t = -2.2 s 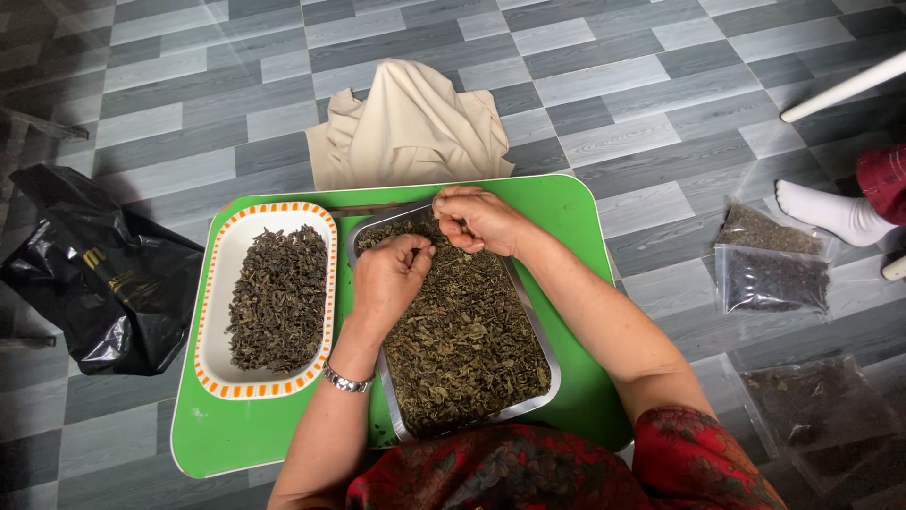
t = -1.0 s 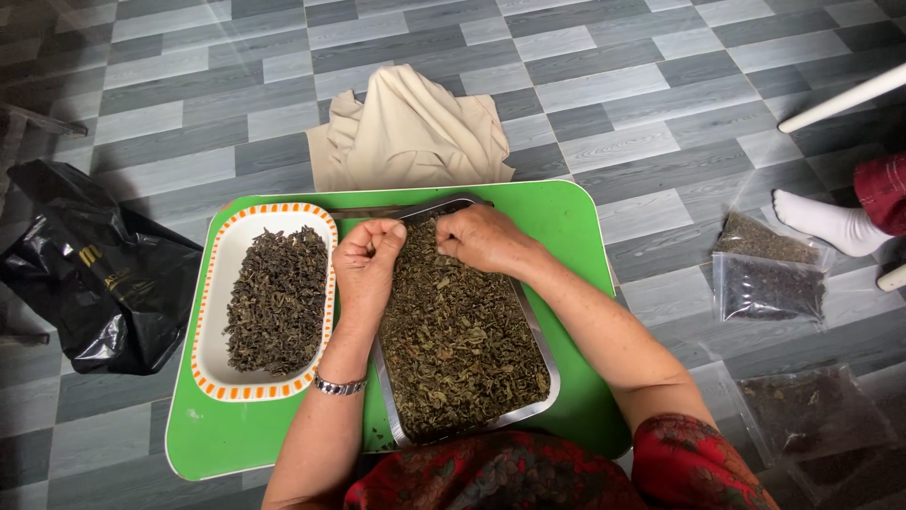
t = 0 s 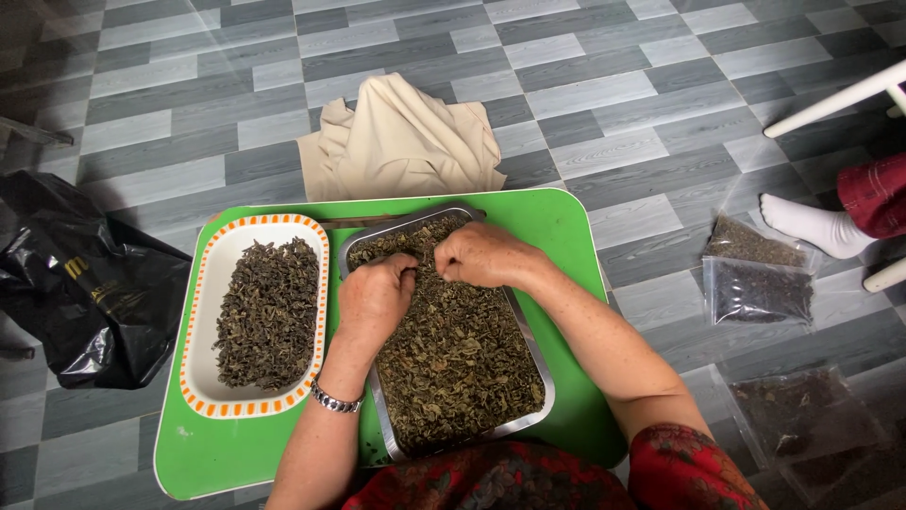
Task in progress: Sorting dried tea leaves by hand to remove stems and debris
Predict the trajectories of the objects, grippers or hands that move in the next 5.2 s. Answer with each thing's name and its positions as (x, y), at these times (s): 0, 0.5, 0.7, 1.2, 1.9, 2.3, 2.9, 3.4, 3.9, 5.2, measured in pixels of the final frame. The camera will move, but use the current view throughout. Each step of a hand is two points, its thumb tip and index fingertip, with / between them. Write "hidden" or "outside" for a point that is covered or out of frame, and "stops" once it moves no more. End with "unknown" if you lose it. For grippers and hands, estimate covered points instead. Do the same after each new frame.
left hand: (409, 277)/(416, 265) (392, 269)/(399, 260) (395, 270)/(402, 262) (394, 271)/(397, 263) (418, 282)/(424, 276) (422, 286)/(423, 280) (419, 292)/(421, 289) (417, 276)/(420, 278) (418, 258)/(422, 261) (364, 238)/(386, 244)
right hand: (443, 270)/(435, 275) (435, 258)/(422, 261) (428, 272)/(410, 269) (421, 286)/(405, 290) (446, 256)/(447, 263) (446, 255)/(447, 263) (447, 267)/(444, 275) (432, 257)/(427, 265) (428, 242)/(428, 240) (433, 252)/(426, 250)

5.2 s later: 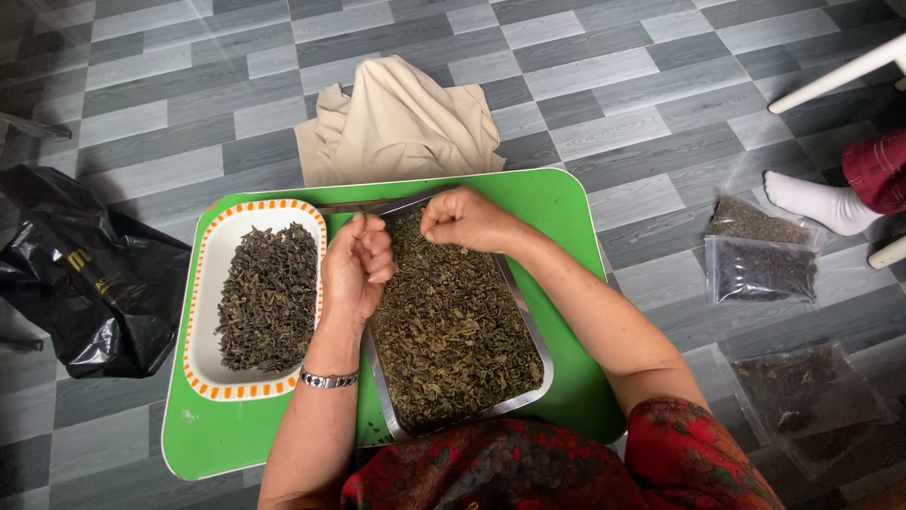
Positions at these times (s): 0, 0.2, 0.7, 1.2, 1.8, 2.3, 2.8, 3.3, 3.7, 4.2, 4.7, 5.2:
small bunch of picked tea leaves and stems: hidden hidden hidden hidden hidden hidden (400, 230) (393, 262) (392, 261) hidden hidden hidden
left hand: (358, 219)/(380, 225) (361, 216)/(383, 225) (408, 235)/(411, 235) (422, 270)/(430, 259) (423, 275)/(425, 267) (419, 255)/(421, 261) (398, 233)/(408, 235) (371, 220)/(409, 223) (376, 221)/(410, 210) (413, 242)/(416, 234) stops
right hand: (428, 232)/(421, 230) (431, 247)/(423, 248) (437, 256)/(426, 253) (435, 257)/(435, 262) (437, 259)/(432, 258) (428, 240)/(427, 247) (432, 225)/(430, 232) (422, 202)/(432, 227) (421, 223)/(427, 231) (435, 253)/(426, 254) (440, 251)/(441, 258) (440, 243)/(435, 250)

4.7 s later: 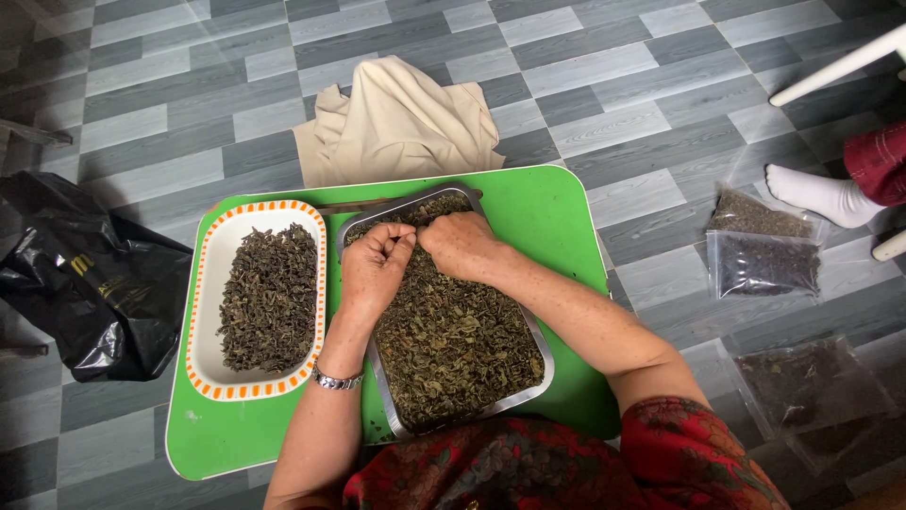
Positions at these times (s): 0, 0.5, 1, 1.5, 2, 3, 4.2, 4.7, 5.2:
left hand: (407, 240)/(412, 233) (406, 243)/(411, 237) (411, 245)/(413, 240) (410, 250)/(415, 244) (425, 258)/(426, 253) (398, 236)/(400, 239) (419, 255)/(425, 256) (422, 264)/(428, 260) (419, 262)/(422, 254)
right hand: (438, 249)/(439, 256) (438, 242)/(433, 248) (432, 251)/(423, 250) (437, 234)/(430, 243) (429, 200)/(431, 215) (432, 247)/(421, 252) (427, 211)/(425, 209) (434, 199)/(426, 205) (433, 181)/(436, 204)

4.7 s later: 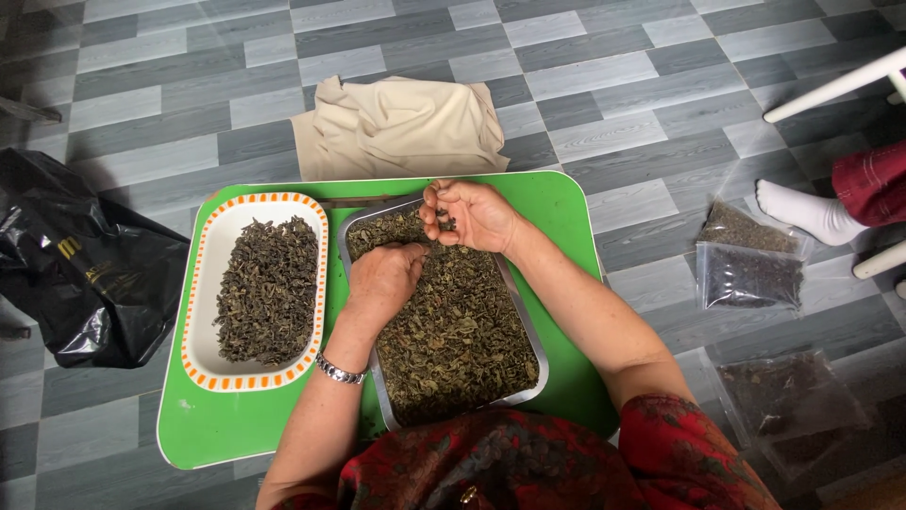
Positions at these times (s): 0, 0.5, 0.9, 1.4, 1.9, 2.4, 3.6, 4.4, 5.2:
left hand: (422, 260)/(427, 256) (419, 257)/(421, 250) (419, 261)/(416, 260) (412, 240)/(414, 248) (364, 210)/(362, 215) (365, 215)/(359, 212) (367, 227)/(371, 212) (372, 224)/(379, 215) (375, 227)/(380, 216)
right hand: (437, 196)/(429, 201) (438, 178)/(439, 202) (431, 180)/(435, 205) (429, 188)/(431, 208) (405, 272)/(389, 261) (423, 243)/(414, 250) (414, 232)/(409, 236) (407, 256)/(410, 263) (418, 261)/(417, 272)

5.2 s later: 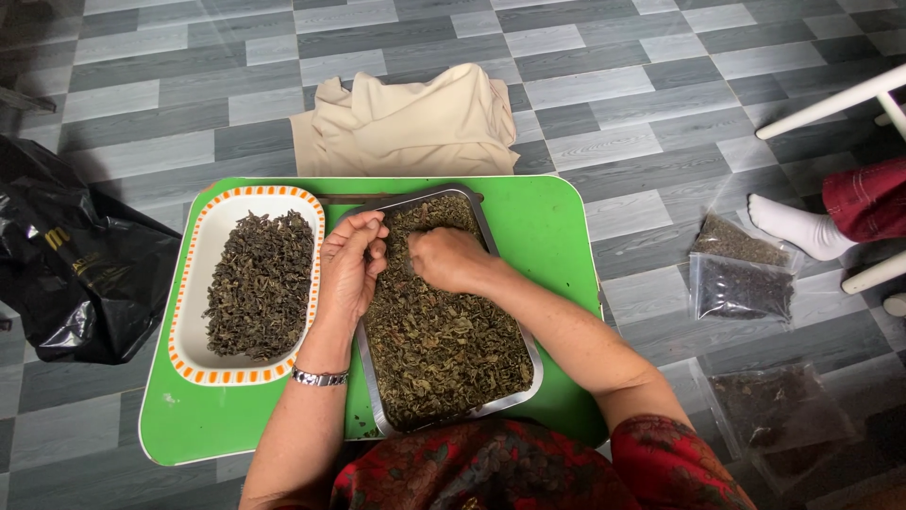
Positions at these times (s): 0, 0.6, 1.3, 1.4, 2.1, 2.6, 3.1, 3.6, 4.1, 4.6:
left hand: (376, 225)/(382, 214) (417, 256)/(420, 252) (411, 263)/(408, 267) (411, 264)/(407, 269) (386, 225)/(387, 233) (377, 223)/(379, 226) (368, 225)/(370, 210) (354, 219)/(365, 207) stops
right hand: (418, 260)/(417, 272) (428, 224)/(429, 224) (428, 220)/(429, 219) (429, 220)/(430, 218) (429, 258)/(422, 256) (431, 252)/(424, 253) (444, 247)/(431, 248) (428, 251)/(414, 251) (426, 247)/(413, 248) (419, 221)/(420, 233)

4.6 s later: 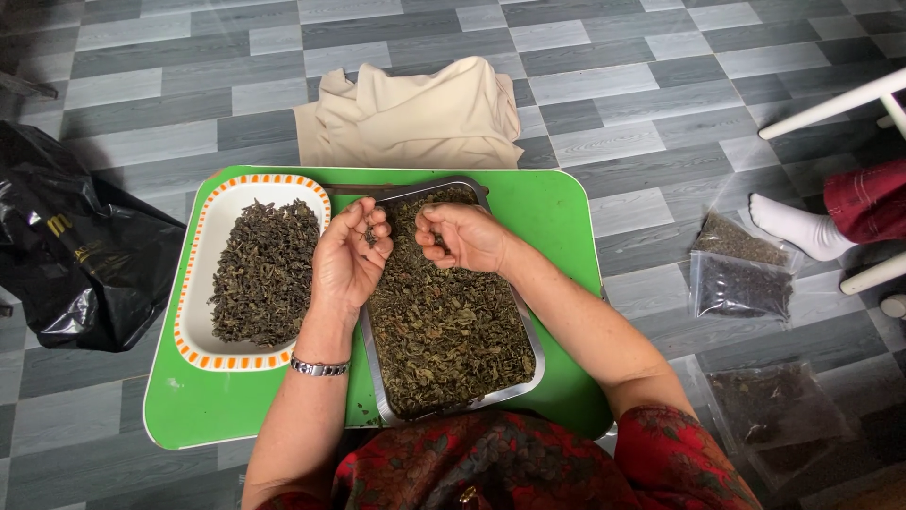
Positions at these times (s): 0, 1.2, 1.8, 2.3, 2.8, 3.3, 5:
left hand: (358, 210)/(370, 202) (181, 233)/(181, 193) (331, 354)/(326, 365) (321, 356)/(316, 354) (321, 344)/(317, 343) (245, 299)/(211, 283) (227, 415)/(276, 389)
right hand: (423, 214)/(424, 226) (319, 152)/(285, 168) (498, 175)/(491, 178) (492, 177)/(484, 185) (491, 178)/(484, 186) (491, 180)/(484, 188) (477, 187)/(475, 186)

